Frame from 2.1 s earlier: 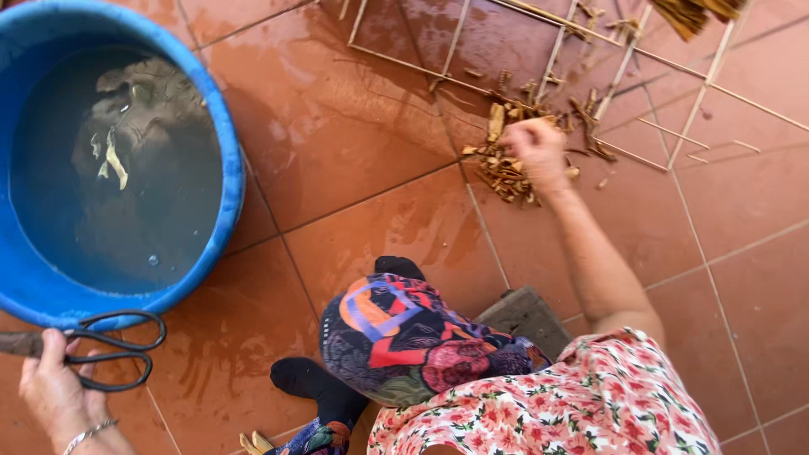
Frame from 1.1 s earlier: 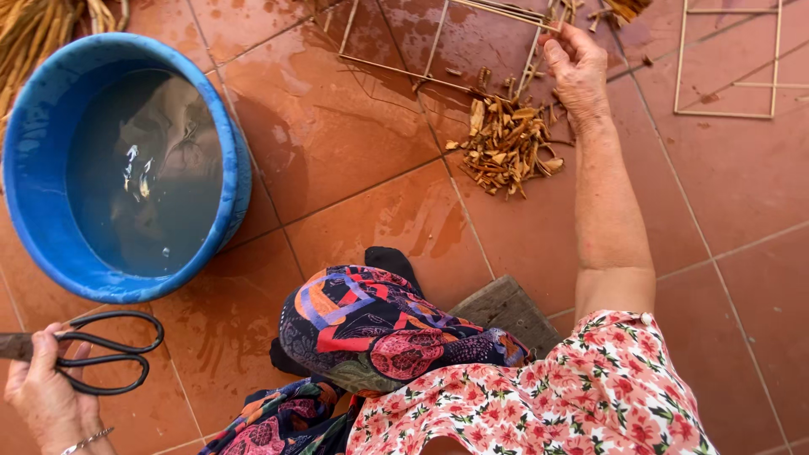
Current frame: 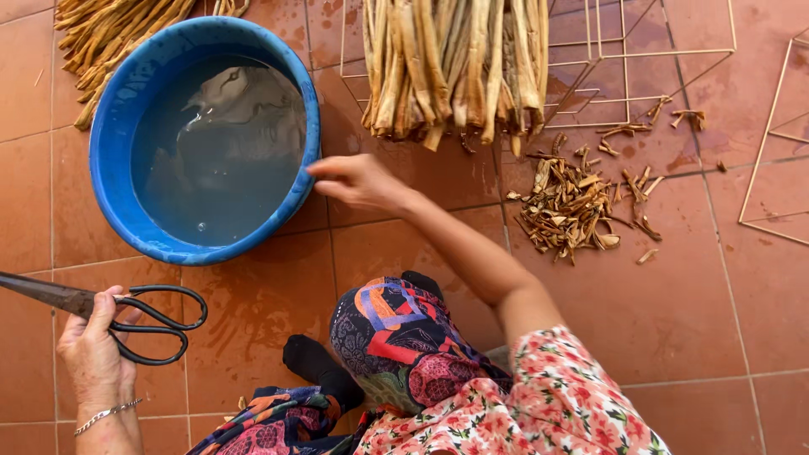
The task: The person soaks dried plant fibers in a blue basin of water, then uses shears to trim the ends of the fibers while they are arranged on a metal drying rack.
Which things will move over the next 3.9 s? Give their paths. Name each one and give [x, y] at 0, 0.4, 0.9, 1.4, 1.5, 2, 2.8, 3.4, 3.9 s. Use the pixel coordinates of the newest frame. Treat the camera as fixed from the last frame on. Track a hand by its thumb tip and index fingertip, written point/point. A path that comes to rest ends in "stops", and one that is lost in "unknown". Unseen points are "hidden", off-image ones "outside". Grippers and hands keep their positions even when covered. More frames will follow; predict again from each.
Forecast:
black metal shears: [99, 311] [96, 336] [101, 331] [108, 301] [110, 302] [104, 304] [205, 186] [549, 119] [631, 80]
metal wire drying rack: [582, 63] [600, 77] [556, 85] [499, 67] [489, 70] [449, 104] [415, 118] stops
bundle of dried plant fibers: [455, 63] [454, 78] [419, 80] [357, 42] [347, 41] [360, 23] [410, 8] stops
left hand: [103, 295]/[109, 294] [90, 325]/[96, 325] [95, 321]/[99, 321] [110, 292]/[116, 289] [110, 292]/[116, 289] [110, 293]/[116, 291] [218, 177]/[223, 178] [445, 164]/[445, 158] [502, 71]/[503, 74]
right hand: [329, 179]/[319, 164] [739, 33]/[786, 11] [642, 84]/[650, 68] [512, 86]/[518, 107] [484, 109]/[483, 129] [319, 211]/[340, 159] [278, 237]/[260, 208] [554, 118]/[534, 109] [636, 93]/[614, 87]

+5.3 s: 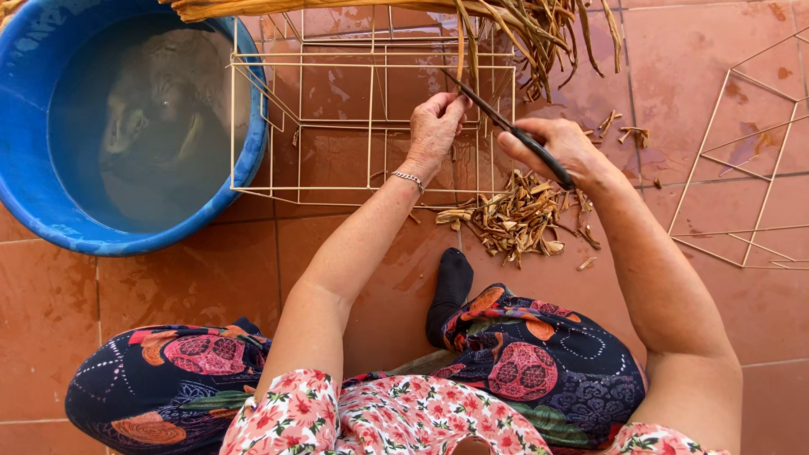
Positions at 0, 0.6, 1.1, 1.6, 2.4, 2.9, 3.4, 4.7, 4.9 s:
black metal shears: [516, 133] [563, 142] [520, 147] [596, 184] [616, 182] [580, 109] [533, 69] [720, 89] [724, 84]
metal wire drying rack: [373, 114] [373, 114] [373, 114] [373, 114] [373, 114] [373, 114] [379, 110] [394, 34] [354, 22]
bundle of dried plant fibers: [379, 8] [379, 8] [379, 8] [379, 8] outside outside outside [572, 37] [510, 38]
left hand: [464, 96]/[470, 104] [478, 111]/[482, 97] [476, 116]/[476, 124] [528, 194]/[543, 185] [388, 53]/outside [322, 117]/[287, 69] [323, 176]/[320, 180] [386, 60]/[391, 62] [302, 28]/[307, 29]
right hand: [504, 143]/[511, 138] [549, 164]/[570, 138] [505, 164]/[529, 158] [619, 194]/[577, 185] [601, 192]/[602, 183] [547, 127]/[570, 106] [509, 96]/[522, 76] [683, 82]/[711, 69] [707, 63]/[742, 49]

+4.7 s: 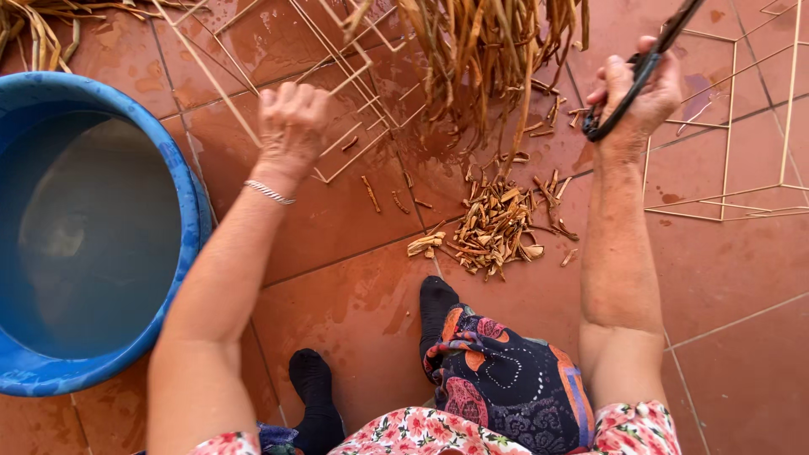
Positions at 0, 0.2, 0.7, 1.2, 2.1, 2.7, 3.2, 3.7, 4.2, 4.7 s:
black metal shears: [651, 57] [654, 49] [554, 68] [452, 89] [376, 68] [373, 69] [348, 62] [349, 73] [351, 60] [407, 101]
metal wire drying rack: [310, 76] [262, 77] [258, 103] [406, 25] stops
bundle of dried plant fibers: [487, 44] [424, 59] [382, 87] [261, 71] stops
left hand: [310, 102]/[316, 103] [213, 91]/[218, 92] [245, 108]/[208, 53] [197, 63]/[194, 61] [309, 25]/[312, 31] unknown
right hand: [613, 57]/[637, 38] [631, 32]/[662, 11] unknown

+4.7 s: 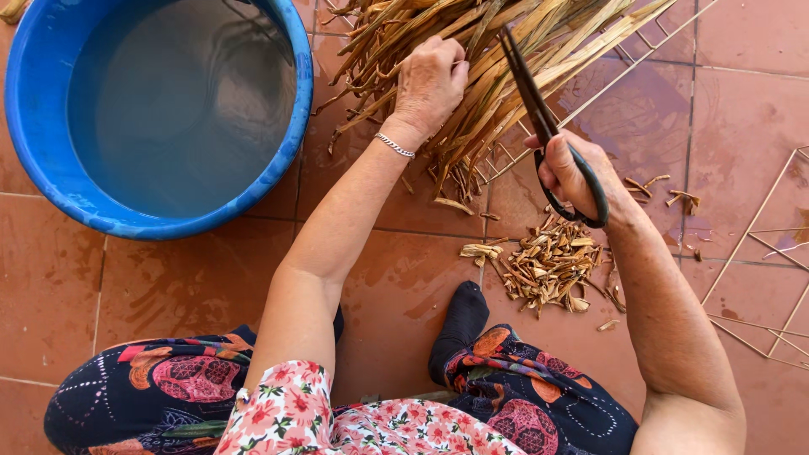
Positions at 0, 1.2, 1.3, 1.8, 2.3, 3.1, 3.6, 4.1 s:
black metal shears: [549, 130] [563, 237] [548, 237] [543, 238] [515, 211] [510, 258] [508, 268] [503, 256]
left hand: [464, 60]/[457, 61] [468, 184]/[471, 182] [471, 184]/[472, 184] [450, 208]/[451, 213] [446, 265]/[443, 253] [450, 235]/[459, 238] [446, 264]/[451, 252] [449, 200]/[447, 201]
right hand: [554, 139]/[531, 146] [572, 240]/[553, 231] [559, 243]/[541, 237] [532, 250]/[540, 238] [499, 233]/[532, 211] [519, 276]/[514, 264] [507, 282]/[506, 276] [486, 286]/[518, 252]

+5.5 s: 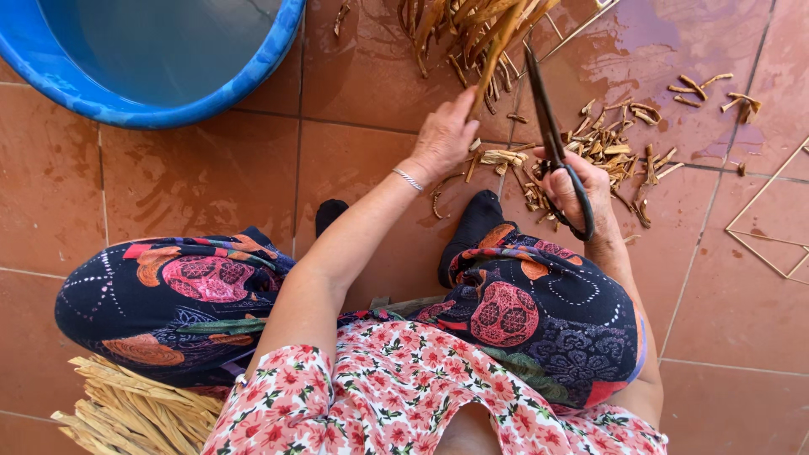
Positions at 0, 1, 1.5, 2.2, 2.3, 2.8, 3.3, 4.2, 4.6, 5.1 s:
black metal shears: [554, 149] [544, 159] [532, 135] [524, 129] [528, 127] [519, 138] [506, 142] [500, 151] [523, 153] [516, 154]
left hand: [475, 123]/[474, 85] [470, 73]/[467, 65] [463, 70]/[463, 69] [463, 70]/[467, 70] [458, 74]/[464, 69] [444, 97]/[449, 82] [444, 102]/[436, 90] [446, 115]/[437, 108] [459, 79]/[463, 61] [455, 94]/[461, 93]
right hand: [549, 169]/[537, 153] [546, 176]/[539, 159] [540, 143]/[520, 134] [529, 140]/[510, 147] [531, 141]/[513, 140] [518, 153]/[514, 141] [499, 154]/[500, 145] [496, 166]/[498, 151] [521, 175]/[521, 167] [519, 172]/[515, 148]

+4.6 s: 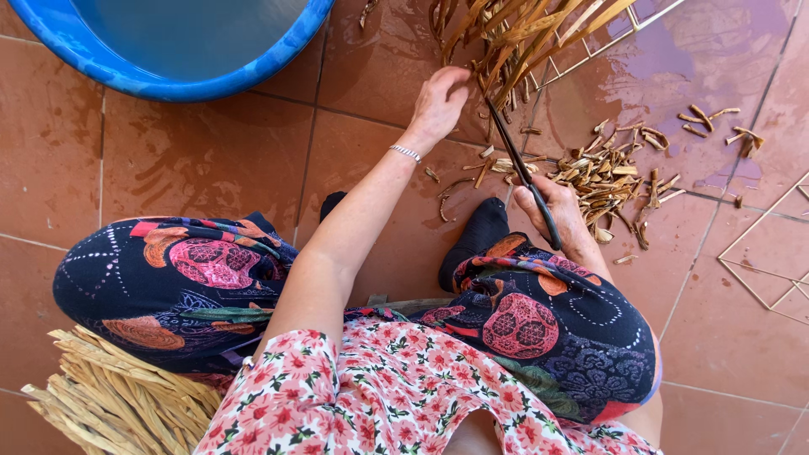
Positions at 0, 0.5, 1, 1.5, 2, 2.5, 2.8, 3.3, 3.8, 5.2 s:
black metal shears: [521, 169] [515, 170] [509, 174] [507, 187] [546, 153] [541, 157] [537, 145] [531, 138] [522, 138] [540, 149]
left hand: [465, 92]/[470, 75] [461, 106]/[465, 105] [462, 123]/[462, 124] [457, 117]/[455, 65] [475, 101]/[479, 73] [472, 40]/[475, 20] [480, 36]/[484, 30] [478, 71]/[474, 61] [481, 81]/[479, 71] [499, 79]/[487, 50]
right hand: [518, 191]/[518, 183] [517, 188]/[514, 164] [505, 187]/[505, 185] [504, 204]/[498, 193] [548, 158]/[527, 167] [542, 168]/[529, 167] [533, 162]/[524, 151] [532, 153]/[524, 136] [518, 149]/[516, 156] [538, 159]/[525, 157]

